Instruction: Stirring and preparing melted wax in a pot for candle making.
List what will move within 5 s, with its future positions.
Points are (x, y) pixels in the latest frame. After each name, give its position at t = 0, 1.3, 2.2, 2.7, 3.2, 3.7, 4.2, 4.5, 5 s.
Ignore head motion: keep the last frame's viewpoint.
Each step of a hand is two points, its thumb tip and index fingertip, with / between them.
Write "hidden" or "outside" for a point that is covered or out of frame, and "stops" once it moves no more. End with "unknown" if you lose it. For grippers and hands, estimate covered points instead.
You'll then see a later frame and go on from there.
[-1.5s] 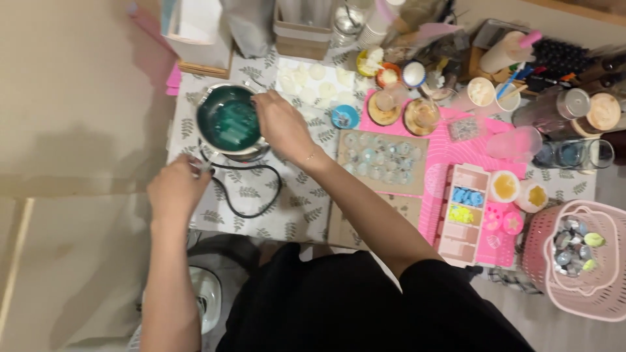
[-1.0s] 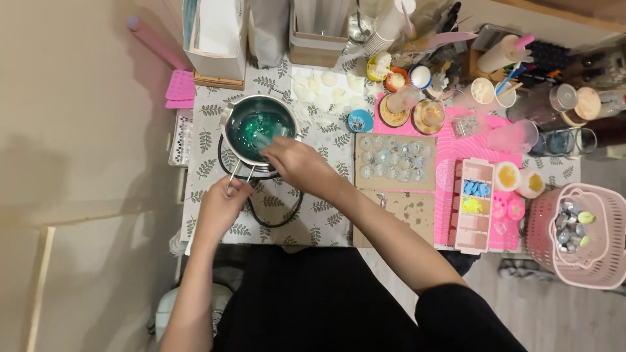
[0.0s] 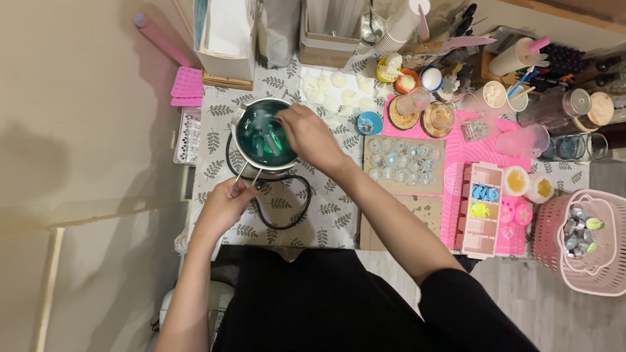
metal spoon: (277, 118) (266, 140) (273, 143) (248, 133) (267, 117) (289, 133) (249, 145) (288, 129) (264, 149)
right hand: (283, 121)/(280, 116) (266, 154)/(263, 149) (275, 154)/(274, 151) (255, 130)/(249, 126) (273, 116)/(269, 110) (290, 136)/(291, 136) (255, 146)/(252, 142) (291, 139)/(289, 136) (266, 152)/(264, 150)

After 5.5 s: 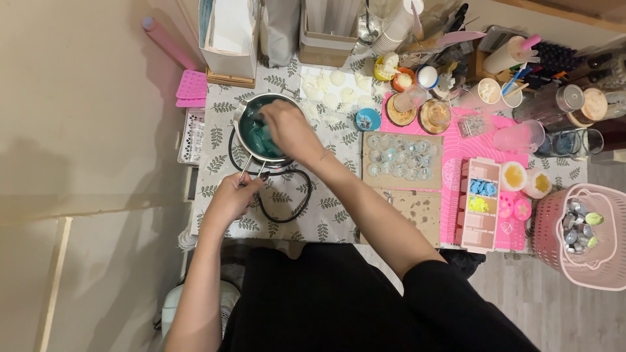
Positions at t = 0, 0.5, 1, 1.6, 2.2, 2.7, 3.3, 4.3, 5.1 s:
metal spoon: (261, 115) (288, 112) (287, 123) (286, 128) (272, 130) (266, 127) (259, 123) (286, 122) (281, 119)
right hand: (269, 113)/(265, 110) (295, 112)/(294, 114) (289, 127)/(288, 130) (286, 133)/(283, 133) (273, 138)/(274, 138) (271, 127)/(266, 126) (268, 123)/(262, 118) (290, 127)/(287, 126) (287, 128)/(282, 119)

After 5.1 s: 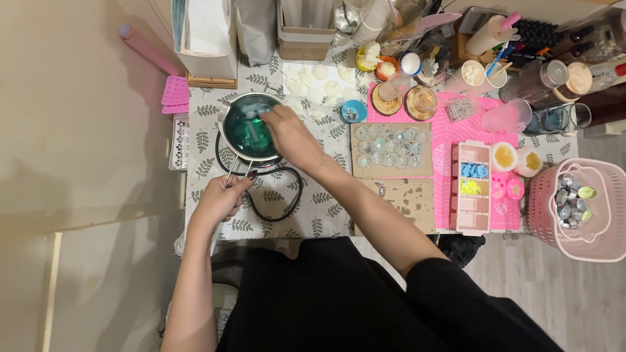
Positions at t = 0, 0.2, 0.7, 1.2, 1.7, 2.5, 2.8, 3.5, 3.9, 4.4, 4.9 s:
steel melting pot with wire handle: (255, 127) (257, 127) (252, 129) (257, 129) (258, 131) (257, 129) (255, 130) (256, 128) (259, 127) (260, 128) (299, 89)
metal spoon: (260, 115) (244, 127) (255, 116) (280, 121) (251, 130) (277, 121) (274, 119) (257, 134) (288, 138) (294, 152) (339, 112)
left hand: (250, 180)/(241, 194) (250, 179)/(240, 195) (249, 181)/(239, 196) (249, 180)/(241, 195) (248, 181)/(241, 197) (246, 183)/(242, 195) (245, 182)/(238, 196) (244, 180)/(233, 193) (245, 179)/(233, 192) (244, 182)/(233, 193) (283, 160)/(275, 170)
right hand: (268, 123)/(262, 116) (248, 133)/(244, 128) (264, 120)/(259, 115) (283, 130)/(276, 125) (259, 132)/(252, 128) (281, 122)/(279, 117) (276, 124)/(273, 116) (260, 148)/(254, 138) (302, 148)/(293, 140) (312, 165)/(307, 155) (361, 136)/(362, 127)

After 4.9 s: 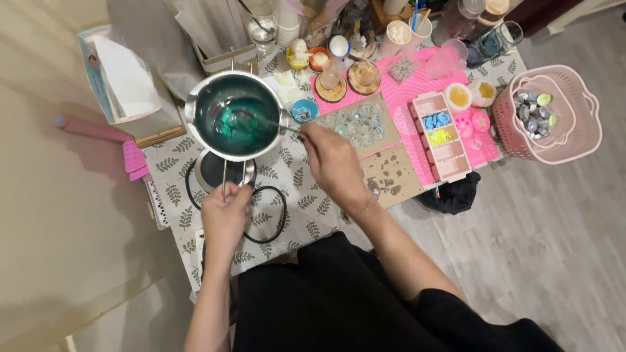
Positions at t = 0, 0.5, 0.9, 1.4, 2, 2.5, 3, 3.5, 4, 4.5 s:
steel melting pot with wire handle: (236, 115) (283, 74) (293, 64) (278, 63) (268, 65) (247, 67) (257, 80) (263, 109) (223, 155) (216, 156)
metal spoon: (276, 125) (322, 84) (331, 73) (335, 61) (321, 71) (296, 87) (309, 87) (298, 107) (256, 140) (248, 150)
left hand: (248, 186)/(244, 198) (285, 148)/(281, 163) (297, 140)/(293, 155) (289, 137)/(287, 149) (281, 141)/(279, 153) (265, 144)/(264, 158) (273, 153)/(272, 168) (280, 176)/(279, 190) (241, 210)/(241, 223) (235, 210)/(233, 223)
right hand: (305, 140)/(303, 131) (351, 108)/(351, 102) (361, 93)/(361, 86) (359, 75)/(359, 69) (330, 78)/(333, 76) (308, 94)/(307, 87) (325, 91)/(326, 89) (304, 114)/(308, 113) (260, 140)/(263, 137) (255, 159)/(258, 154)

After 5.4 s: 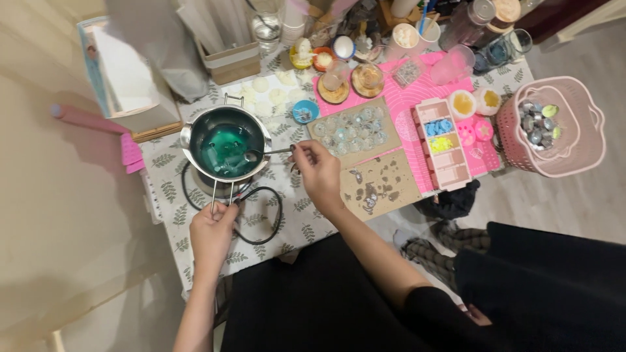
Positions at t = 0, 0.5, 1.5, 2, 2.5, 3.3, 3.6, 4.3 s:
steel melting pot with wire handle: (228, 144) (313, 130) (309, 126) (283, 140) (287, 135) (234, 145) (212, 157) (211, 159)
metal spoon: (277, 153) (352, 134) (347, 108) (347, 116) (356, 117) (267, 127) (237, 143) (222, 167)
left hand: (233, 207)/(231, 219) (309, 187)/(306, 198) (325, 178)/(324, 189) (306, 188)/(307, 197) (305, 187)/(305, 197) (256, 202)/(257, 215) (230, 213)/(230, 228) (228, 215)/(229, 226)
right hand: (293, 152)/(292, 149) (379, 135)/(374, 139) (370, 104)/(369, 109) (366, 112)/(362, 117) (363, 120)/(364, 117) (273, 125)/(278, 123) (244, 141)/(247, 139) (227, 170)/(232, 166)

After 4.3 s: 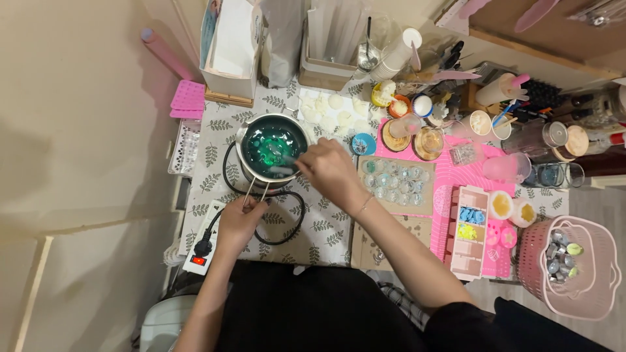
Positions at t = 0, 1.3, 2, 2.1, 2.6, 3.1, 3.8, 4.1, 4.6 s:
metal spoon: (292, 162) (303, 157) (303, 140) (293, 142) (306, 147) (288, 168) (301, 144) (276, 154) (290, 140)
right hand: (295, 167)/(300, 166) (309, 159)/(313, 158) (308, 138)/(313, 142) (299, 139)/(302, 140) (310, 148)/(313, 150) (291, 171)/(294, 166) (305, 142)/(310, 146) (278, 156)/(282, 154) (294, 138)/(298, 140)

